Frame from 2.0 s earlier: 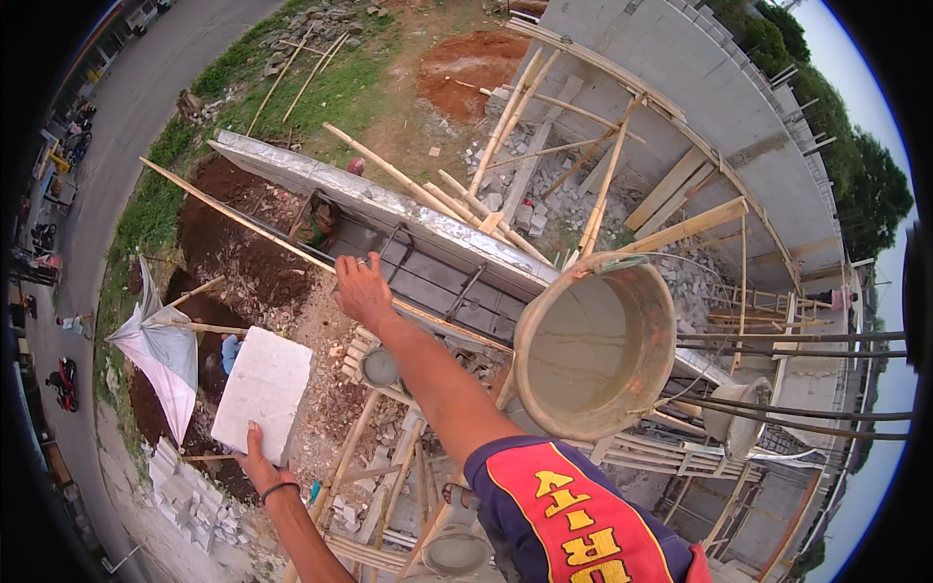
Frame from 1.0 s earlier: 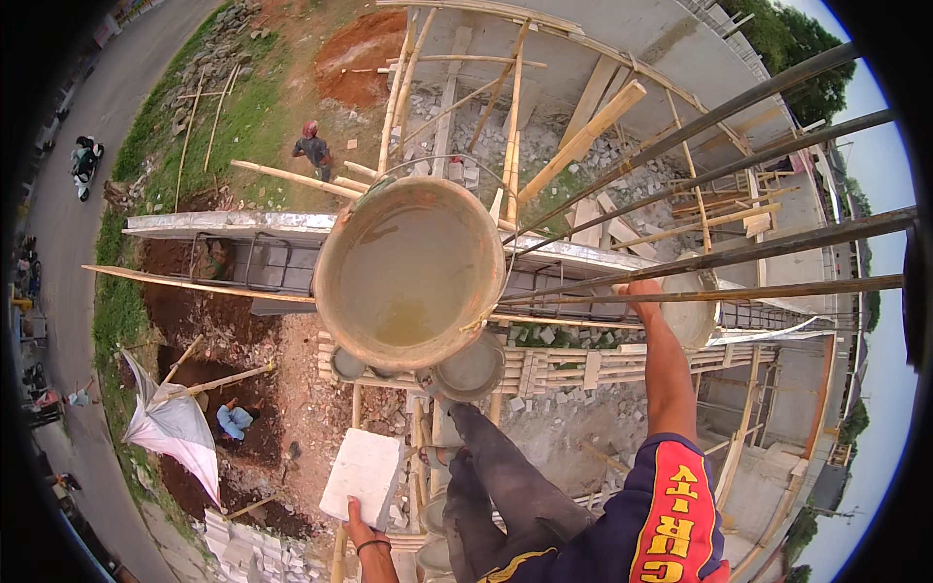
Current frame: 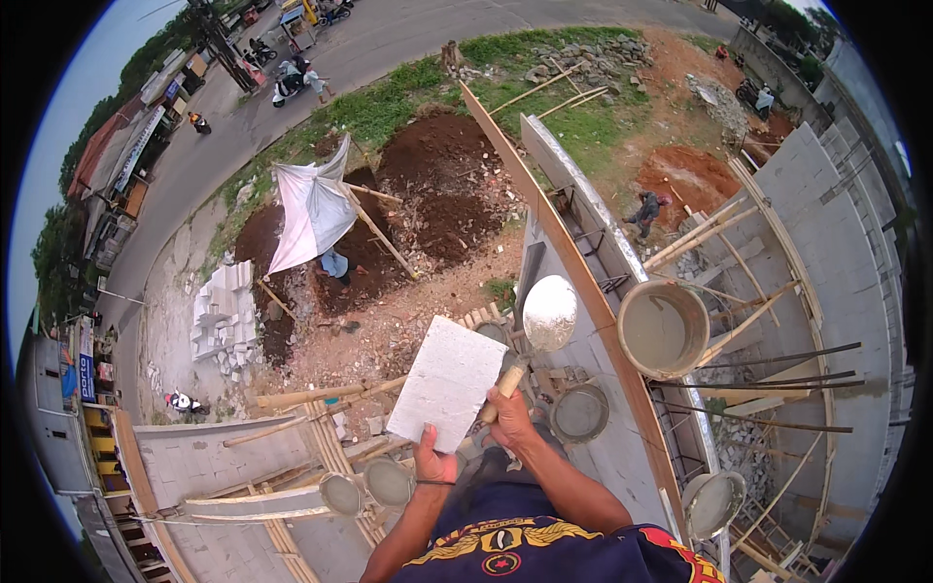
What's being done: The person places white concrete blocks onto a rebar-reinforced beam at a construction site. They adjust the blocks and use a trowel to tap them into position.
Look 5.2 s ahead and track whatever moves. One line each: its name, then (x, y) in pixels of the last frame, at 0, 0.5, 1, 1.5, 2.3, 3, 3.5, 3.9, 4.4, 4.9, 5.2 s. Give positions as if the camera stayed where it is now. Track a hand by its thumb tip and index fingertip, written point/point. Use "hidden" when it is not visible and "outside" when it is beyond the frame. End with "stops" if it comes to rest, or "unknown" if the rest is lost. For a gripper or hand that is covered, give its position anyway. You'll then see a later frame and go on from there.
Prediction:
white concrete block: (446, 383) (378, 416) (330, 461) (314, 466) (323, 461) (324, 444) (332, 435) (336, 443) (347, 424) (595, 348) (731, 292)
oval trowel with wooden handle: (542, 329) (415, 302) (313, 391) (253, 423) (262, 395) (267, 364) (303, 410) (309, 416) (338, 380) (631, 459) (726, 492)
left hand: (430, 426)/(424, 403) (343, 486)/(352, 438) (343, 478)/(318, 469) (341, 475)/(310, 485) (351, 466)/(318, 479) (350, 453)/(317, 466) (357, 449)/(321, 457) (362, 455)/(325, 463) (356, 435)/(326, 429) (583, 352)/(581, 325) (728, 292)/(719, 265)
right hand: (491, 389)/(492, 379) (407, 404)/(404, 383) (372, 428)/(371, 400) (313, 478)/(311, 453) (326, 448)/(333, 434) (318, 434)/(328, 418) (350, 441)/(360, 430) (356, 445)/(367, 435) (386, 440)/(399, 426) (609, 475)/(619, 468) (679, 504)/(677, 506)

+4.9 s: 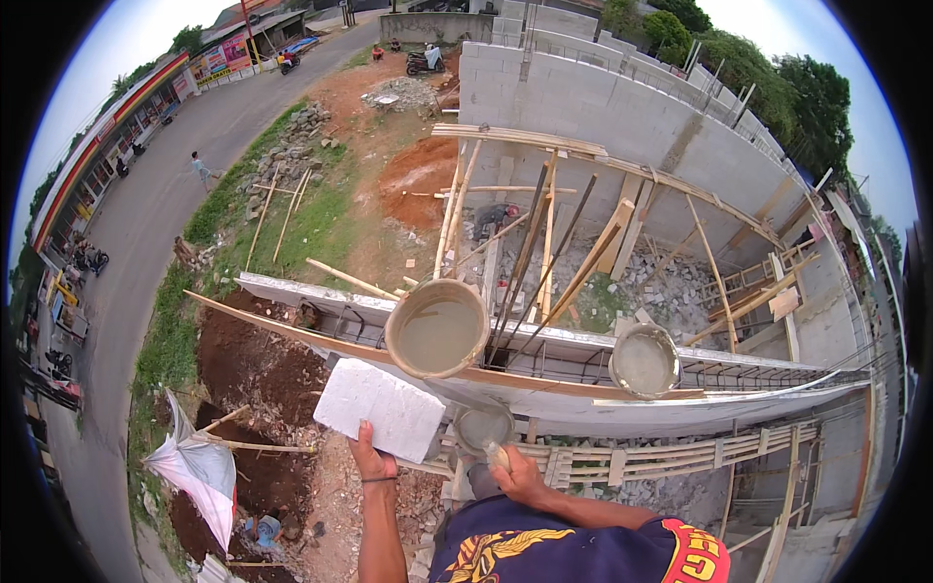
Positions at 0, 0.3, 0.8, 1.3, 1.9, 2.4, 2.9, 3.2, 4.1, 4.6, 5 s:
white concrete block: (379, 410) (433, 258) (520, 210) (537, 217) (523, 221) (507, 228) (525, 217) (506, 218) (515, 216) (502, 231) (508, 235)
oval trowel with wooden handle: (488, 445) (617, 358) (605, 221) (598, 239) (607, 183) (644, 223) (568, 247) (609, 232) (592, 186) (647, 221) (650, 217)
left hand: (369, 423)/(357, 405) (426, 264)/(406, 253) (510, 197)/(509, 198) (527, 201)/(526, 204) (518, 204)/(515, 208) (508, 213)/(506, 217) (518, 203)/(508, 203) (507, 203)/(498, 205) (514, 204)/(514, 207) (507, 217)/(509, 223) (510, 219)/(513, 227)
right hand: (492, 468)/(498, 454) (592, 410)/(595, 411) (590, 264)/(596, 260) (595, 251)/(603, 251) (589, 227)/(597, 224) (595, 238)/(604, 234) (576, 271)/(582, 270) (572, 257)/(582, 256) (596, 240)/(602, 243) stops

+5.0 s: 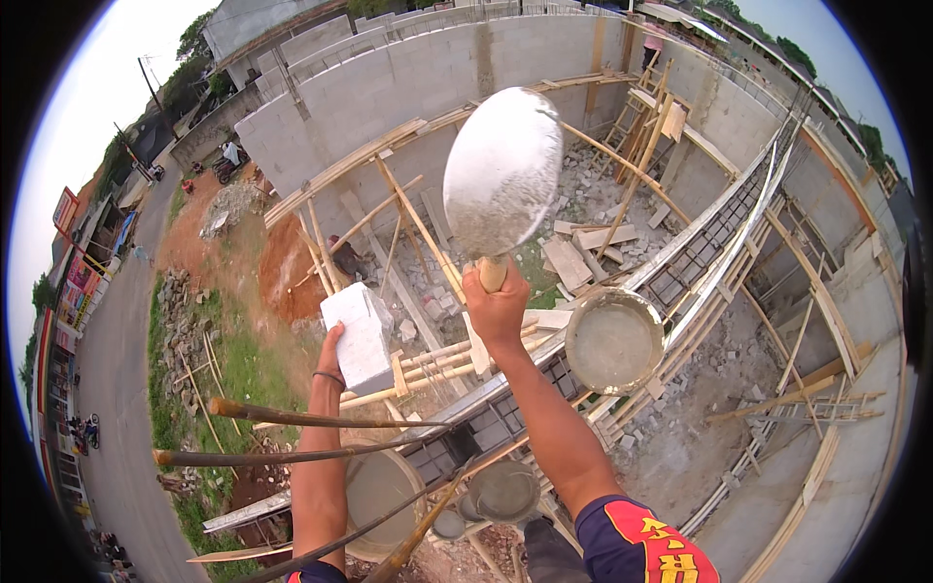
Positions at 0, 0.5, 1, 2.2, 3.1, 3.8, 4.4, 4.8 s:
white concrete block: (359, 337) (356, 330) (275, 431) outside outside (231, 541) (241, 538) (253, 533)
oval trowel with wooden handle: (501, 184) (437, 264) (541, 417) (453, 536) hidden hidden hidden hidden
left hand: (343, 322)/(357, 318) (343, 316)/(362, 310) (249, 433)/(269, 412) outside outside (236, 545)/(212, 545) (248, 555)/(224, 534) (254, 548)/(237, 526)
right hand: (458, 285)/(467, 281) (463, 328)/(469, 320) (555, 447)/(563, 446) outside/(317, 575) (306, 526)/(319, 512) (312, 522)/(320, 517) stops

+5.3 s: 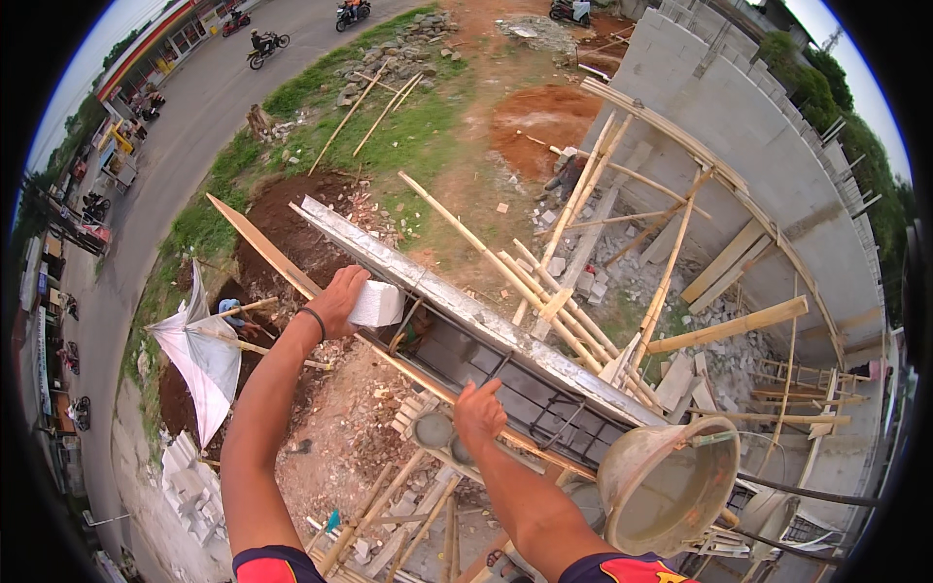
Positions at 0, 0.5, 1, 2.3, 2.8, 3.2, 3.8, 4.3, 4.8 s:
left hand: (352, 325)/(367, 275) (360, 326)/(372, 274) (374, 327)/(372, 274) (377, 313)/(364, 265) (382, 313)/(362, 267) (386, 318)/(366, 271) (393, 322)/(370, 274) (376, 320)/(381, 268) (375, 317)/(373, 265)

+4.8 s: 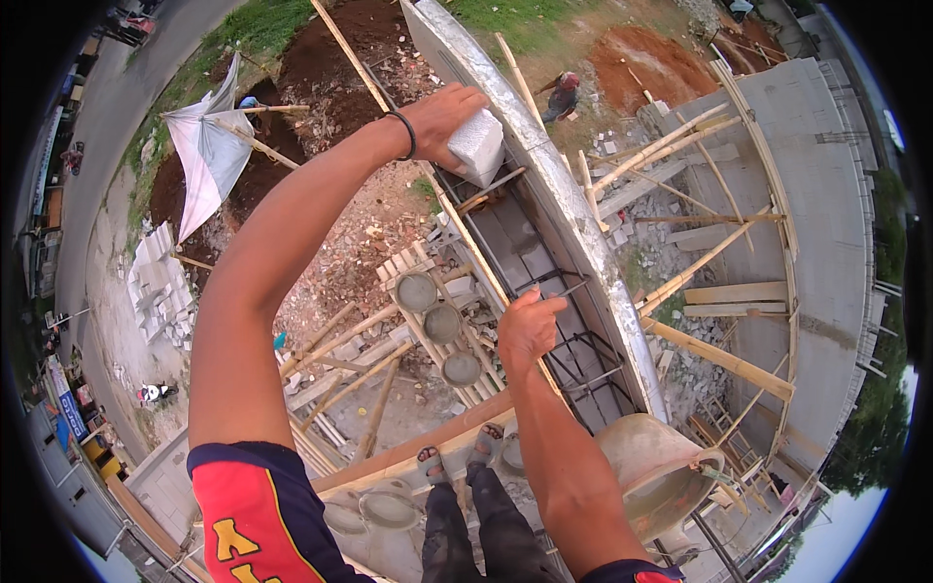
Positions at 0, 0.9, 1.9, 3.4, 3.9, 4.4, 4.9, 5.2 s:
white concrete block: (475, 147) (480, 144) (463, 135) (463, 137) (464, 124) (474, 131) (465, 142) (481, 157)
left hand: (455, 162)/(485, 102) (485, 168)/(476, 106) (477, 153)/(434, 117) (482, 129)/(455, 88) (501, 124)/(445, 102) (503, 134)/(455, 109) (478, 156)/(453, 107) (490, 165)/(468, 119)
right hand: (533, 290)/(551, 302) (527, 290)/(542, 305) (473, 175)/(488, 163) (459, 161)/(475, 148) (467, 165)/(479, 152) (468, 217)/(477, 224) (457, 253)/(481, 249) (458, 253)/(484, 251)

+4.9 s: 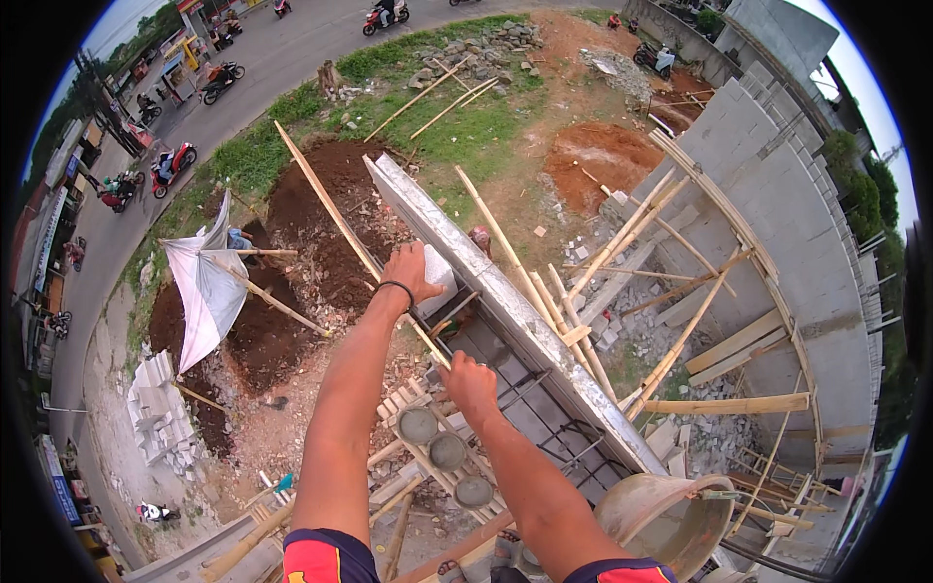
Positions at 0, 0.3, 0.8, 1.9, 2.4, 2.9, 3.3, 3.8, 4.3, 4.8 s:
white concrete block: (434, 277) (448, 288) (450, 279) (400, 223) (357, 160) (395, 259) (443, 345) (488, 326) (479, 316) (501, 362)
left hand: (445, 287)/(421, 248) (456, 293)/(433, 258) (459, 299)/(436, 254) (392, 248)/(393, 200) (365, 180)/(350, 139) (383, 266)/(346, 214) (449, 346)/(408, 297) (491, 313)/(463, 275) (484, 306)/(453, 264) (512, 398)/(525, 371)
right hand: (441, 371)/(462, 365) (442, 371)/(464, 367) (441, 371)/(461, 367) (439, 370)/(460, 366) (437, 374)/(457, 369) (437, 366)/(458, 360) (455, 381)/(476, 368) (469, 392)/(482, 387) (466, 397)/(485, 378) (473, 392)/(479, 369)

